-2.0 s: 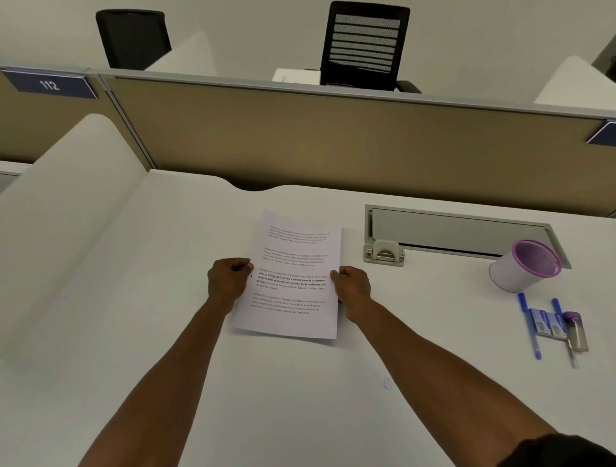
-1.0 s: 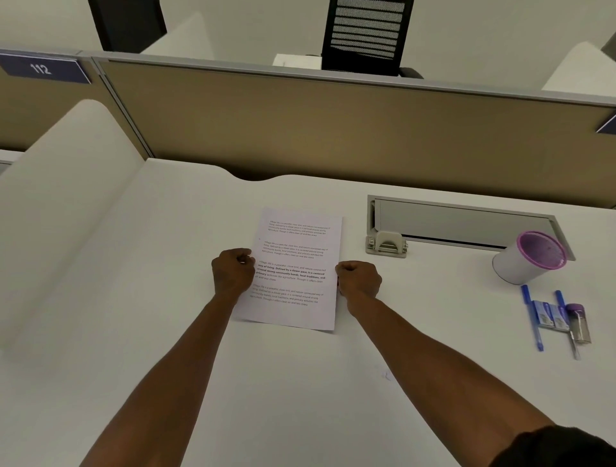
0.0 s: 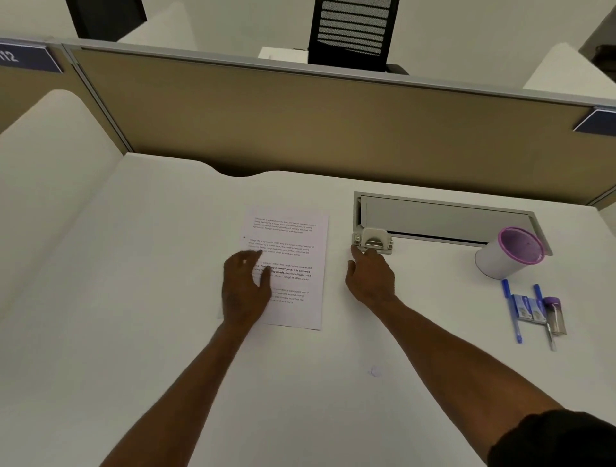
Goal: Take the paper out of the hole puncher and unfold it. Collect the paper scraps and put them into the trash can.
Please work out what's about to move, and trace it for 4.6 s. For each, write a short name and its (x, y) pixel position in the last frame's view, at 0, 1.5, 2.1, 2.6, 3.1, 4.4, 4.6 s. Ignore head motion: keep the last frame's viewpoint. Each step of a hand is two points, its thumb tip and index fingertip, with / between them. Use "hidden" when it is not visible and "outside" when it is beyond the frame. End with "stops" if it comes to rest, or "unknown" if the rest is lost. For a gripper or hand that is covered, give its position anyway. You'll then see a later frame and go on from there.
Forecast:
left hand: (267, 272)/(258, 255) (362, 393)/(330, 347) (339, 386)/(324, 348) (342, 393)/(323, 350) (338, 388)/(323, 350) stops
right hand: (352, 263)/(355, 247) (388, 381)/(399, 348) (397, 396)/(404, 360) (363, 380)/(371, 343) (410, 374)/(395, 350) (386, 404)/(367, 367) (382, 398)/(369, 373)

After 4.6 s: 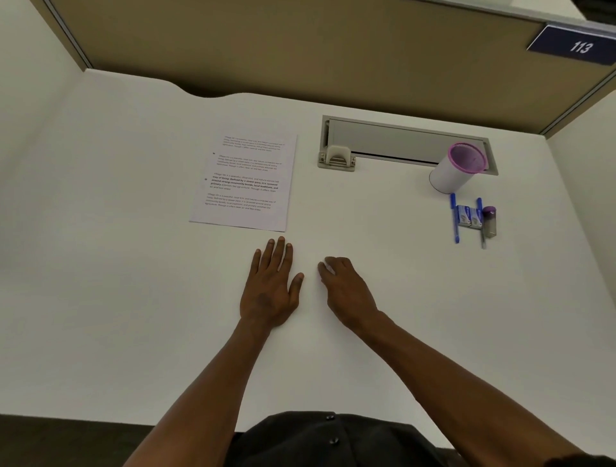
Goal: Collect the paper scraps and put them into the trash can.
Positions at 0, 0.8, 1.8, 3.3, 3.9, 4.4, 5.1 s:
right hand: (335, 280)/(326, 263) (332, 265)/(327, 259) (458, 162)/(461, 152) (347, 265)/(354, 238) (360, 250)/(368, 227) (350, 261)/(350, 235) (329, 287)/(357, 258)

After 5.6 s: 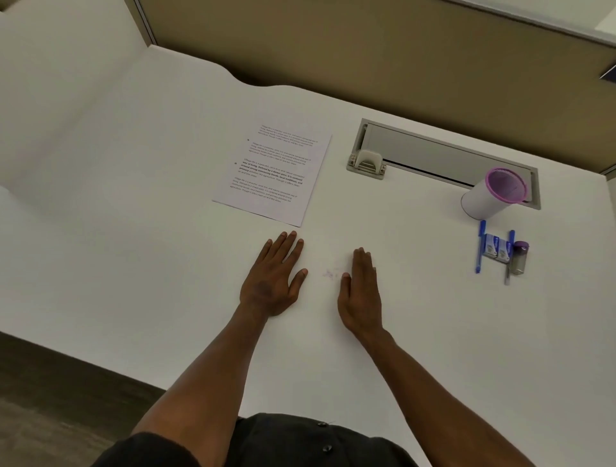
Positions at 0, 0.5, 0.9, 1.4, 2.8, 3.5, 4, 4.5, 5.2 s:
tiny paper scraps: (330, 274) (326, 276) (322, 278) (323, 277) (515, 182) (512, 179) (327, 284) stops
right hand: (348, 275)/(360, 251) (336, 273)/(339, 255) (334, 287)/(325, 274) (337, 280)/(331, 283) (514, 176)/(510, 174) (504, 182)/(504, 175) (514, 177)/(509, 169) (509, 176)/(509, 170) (435, 213)/(431, 209)

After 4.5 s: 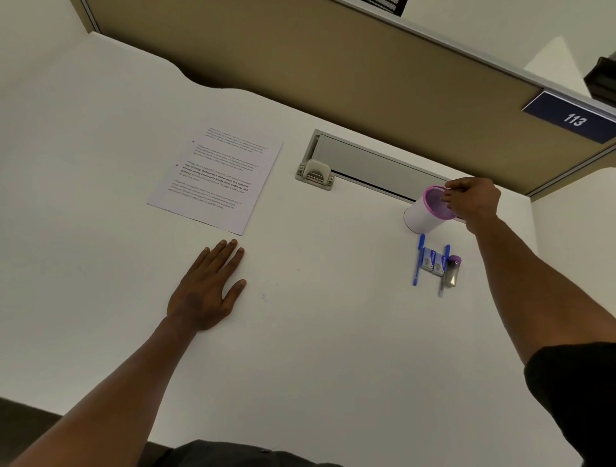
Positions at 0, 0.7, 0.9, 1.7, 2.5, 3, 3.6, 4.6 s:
right hand: (443, 195)/(444, 189) (372, 227)/(369, 223) (306, 279)/(312, 256) (296, 287)/(319, 260) (260, 317)/(267, 284) (268, 314)/(287, 281) (259, 302)/(281, 261) (286, 305)/(271, 291)

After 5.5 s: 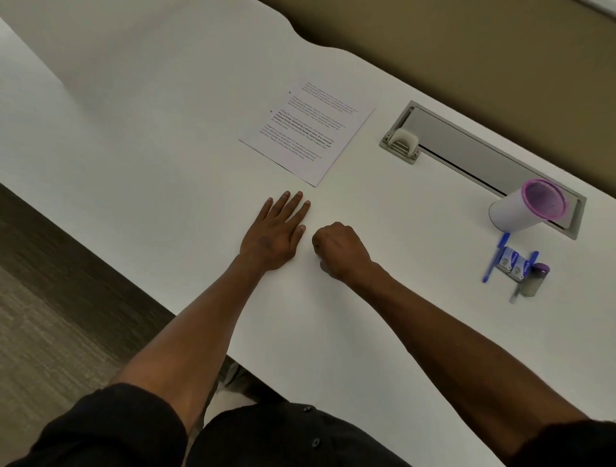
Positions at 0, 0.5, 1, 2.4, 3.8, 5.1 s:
tiny paper scraps: (316, 250) (322, 251) (477, 213) (541, 199) hidden hidden
left hand: (301, 226)/(305, 201) (300, 226)/(305, 201) (299, 227)/(304, 202) (301, 225)/(306, 201) (255, 245)/(239, 225) (114, 382)/(175, 326)
right hand: (331, 250)/(328, 253) (328, 257)/(323, 252) (475, 217)/(472, 210) (549, 202)/(535, 195) (358, 245)/(372, 215) (301, 287)/(318, 254)

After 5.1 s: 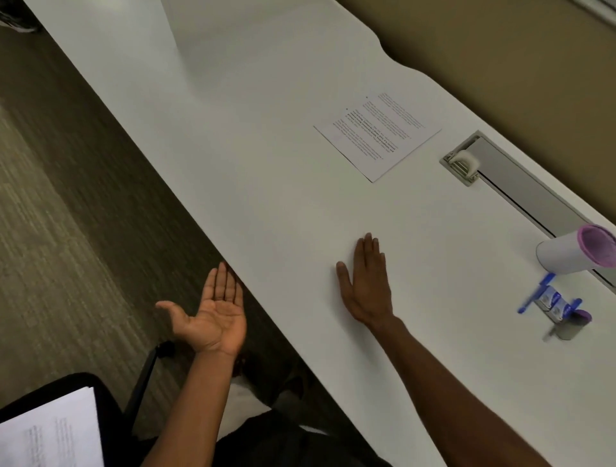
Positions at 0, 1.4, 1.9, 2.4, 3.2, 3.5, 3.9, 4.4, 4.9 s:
tiny paper scraps: hidden hidden hidden (243, 306) (249, 312) (247, 315) (225, 290) (264, 249) (327, 227)
left hand: (165, 295)/(222, 268) (186, 306)/(229, 273) (193, 310)/(236, 280) (197, 305)/(234, 274) (204, 309)/(238, 280) (199, 312)/(235, 283) (170, 283)/(216, 252) (204, 223)/(261, 202) (271, 186)/(332, 177)
right hand: (342, 265)/(364, 241) (294, 282)/(314, 261) unknown

